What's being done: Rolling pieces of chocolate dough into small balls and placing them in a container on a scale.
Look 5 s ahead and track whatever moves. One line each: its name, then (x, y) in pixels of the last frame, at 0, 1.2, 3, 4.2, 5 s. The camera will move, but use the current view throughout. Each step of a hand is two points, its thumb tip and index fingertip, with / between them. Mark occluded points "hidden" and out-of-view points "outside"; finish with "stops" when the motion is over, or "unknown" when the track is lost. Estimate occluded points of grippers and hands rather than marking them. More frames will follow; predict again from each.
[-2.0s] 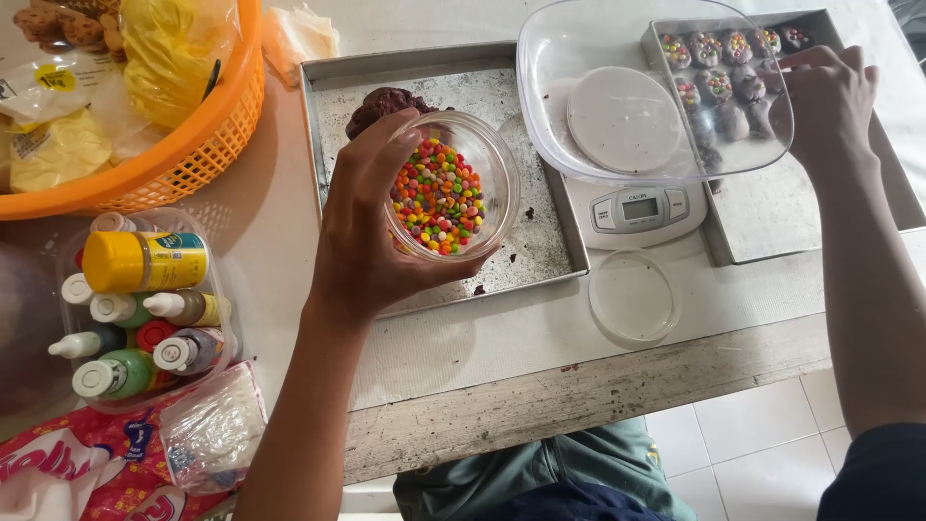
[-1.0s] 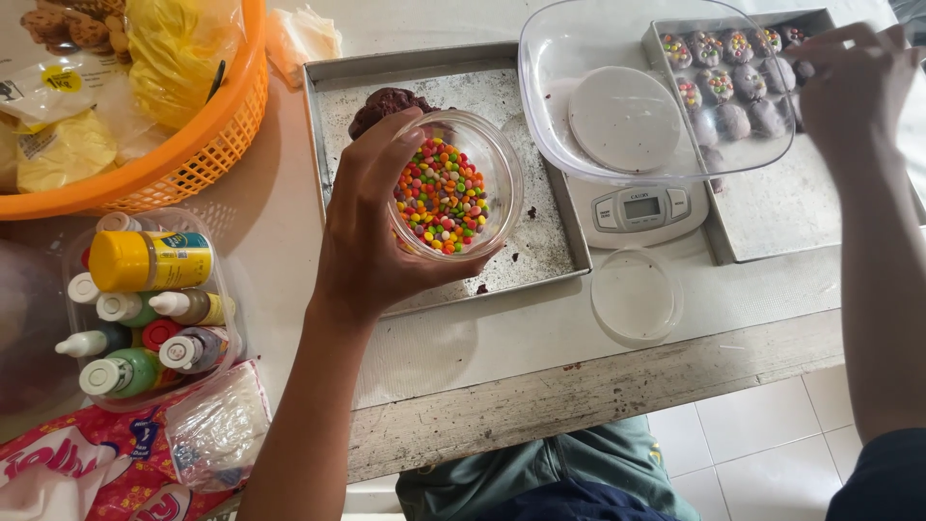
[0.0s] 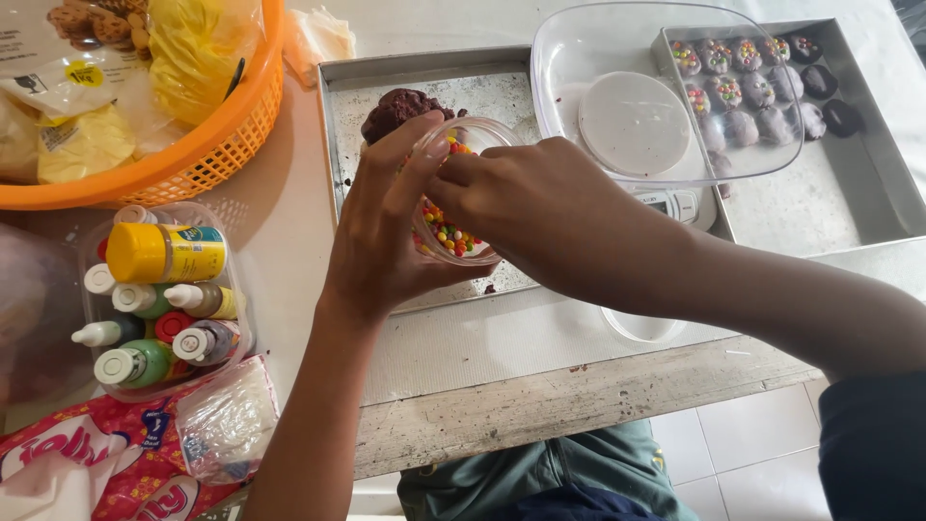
right hand: (491, 207)/(445, 188) (440, 202)/(453, 199) (860, 41)/(855, 37) (778, 77)/(772, 75) (750, 81)/(767, 74)

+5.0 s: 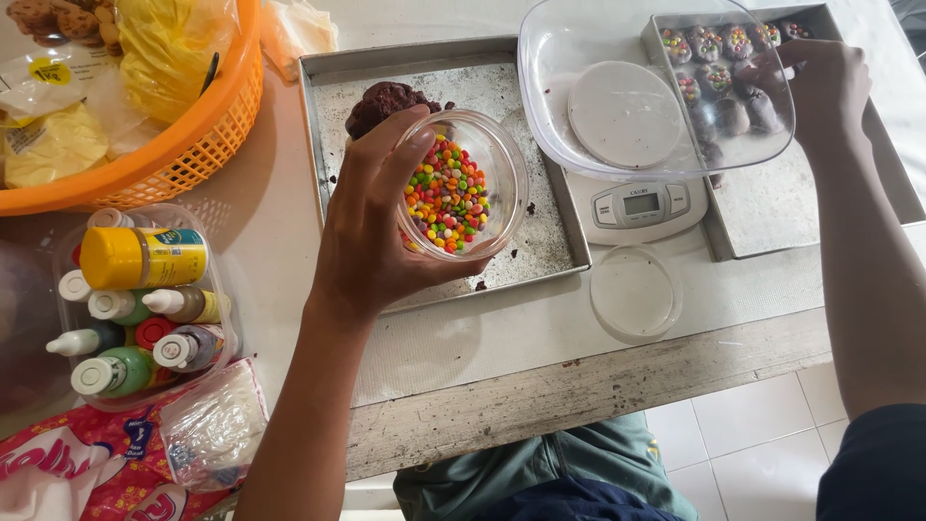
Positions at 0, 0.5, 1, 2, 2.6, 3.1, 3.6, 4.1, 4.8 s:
right hand: (740, 68)/(758, 61) (739, 73)/(760, 61) (770, 70)/(760, 74) (771, 92)/(753, 85) (836, 50)/(823, 42) (630, 131)/(638, 105) (491, 187)/(437, 183) (473, 194)/(445, 200) (480, 189)/(442, 193)

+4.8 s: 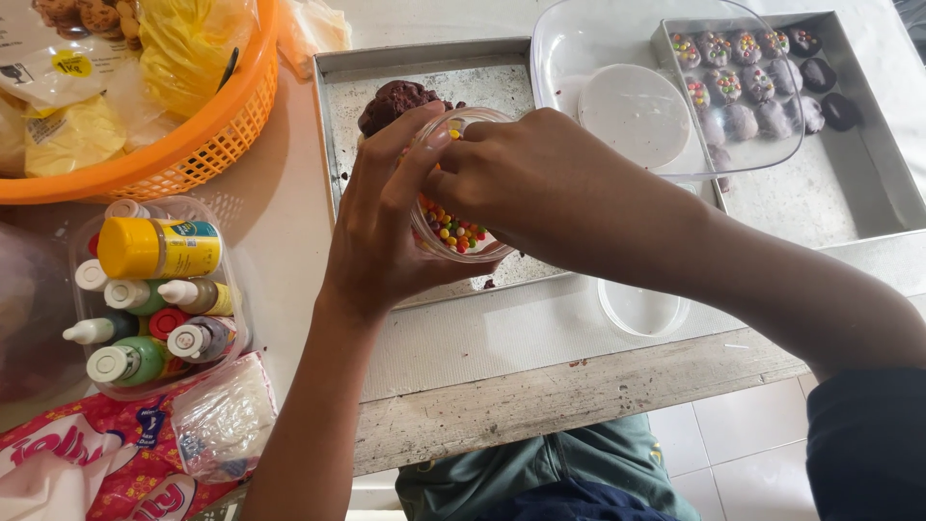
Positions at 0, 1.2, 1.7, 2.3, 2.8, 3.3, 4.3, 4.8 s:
right hand: (493, 185)/(457, 188) (479, 190)/(473, 201) (482, 202)/(473, 193) (837, 64)/(836, 60) (726, 129)/(730, 118) (722, 128)/(725, 128) (773, 134)/(739, 135) (731, 128)/(729, 126)

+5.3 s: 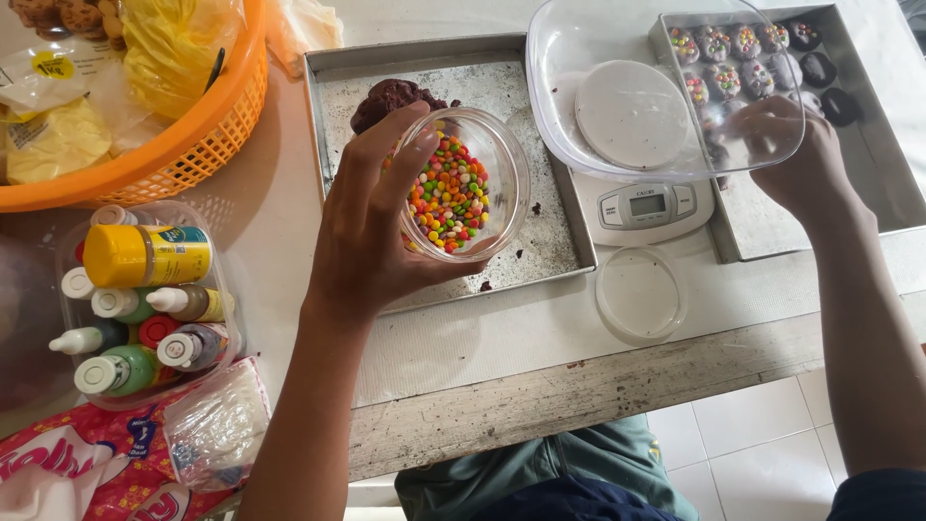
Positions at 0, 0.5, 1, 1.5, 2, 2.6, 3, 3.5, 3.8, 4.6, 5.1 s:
left hand: (504, 237)/(428, 145) (503, 235)/(430, 145) (503, 233)/(430, 144) (496, 248)/(423, 141) (494, 248)/(417, 144) (501, 245)/(423, 144) (494, 256)/(428, 146) (498, 249)/(424, 142) (498, 247)/(423, 139) (500, 252)/(428, 142) (502, 245)/(427, 142)
right hand: (759, 130)/(727, 139) (761, 132)/(729, 130) (764, 119)/(736, 115) (814, 89)/(839, 57) (484, 229)/(478, 255) (452, 224)/(468, 236) (441, 224)/(463, 234) (547, 188)/(538, 177) unknown

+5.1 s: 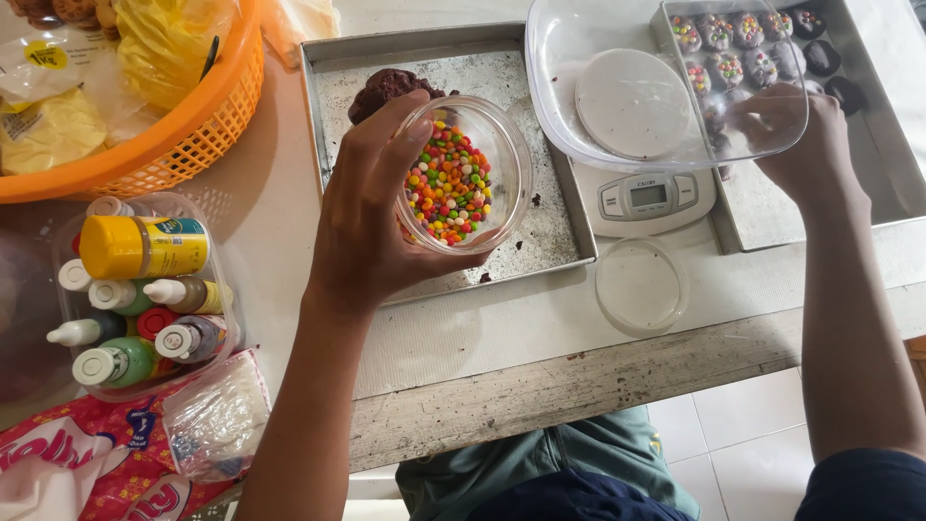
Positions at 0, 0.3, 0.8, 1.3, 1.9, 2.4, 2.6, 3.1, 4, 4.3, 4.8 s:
right hand: (741, 114)/(730, 125) (766, 128)/(736, 122) (736, 103)/(723, 82) (697, 109)/(709, 93) (726, 98)/(728, 80) (706, 117)/(720, 106) (713, 120)/(720, 112) (757, 132)/(727, 106) (768, 131)/(717, 124) (777, 111)/(762, 97) unknown

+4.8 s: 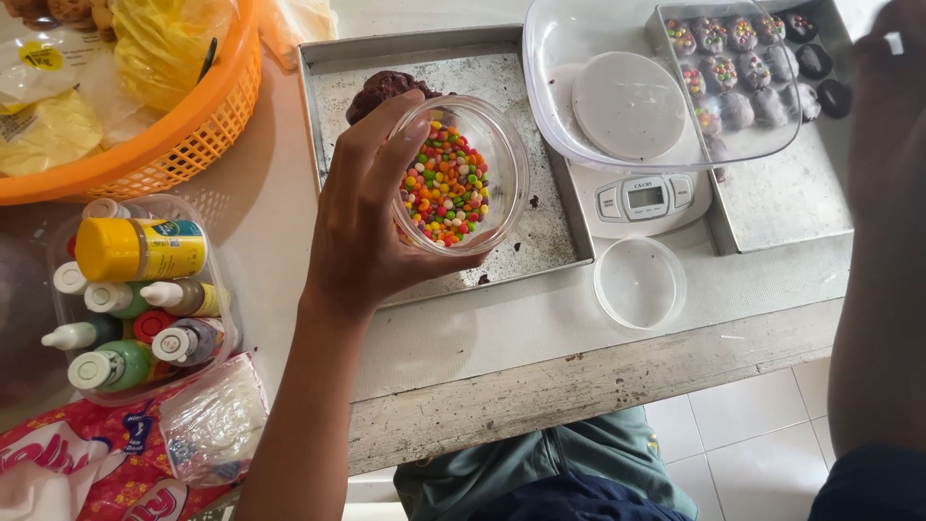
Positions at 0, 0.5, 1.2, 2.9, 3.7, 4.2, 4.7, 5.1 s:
left hand: (500, 235)/(423, 129) (492, 240)/(402, 134) (493, 243)/(419, 141) (495, 239)/(413, 130) (505, 233)/(430, 133) (501, 231)/(430, 126) stops

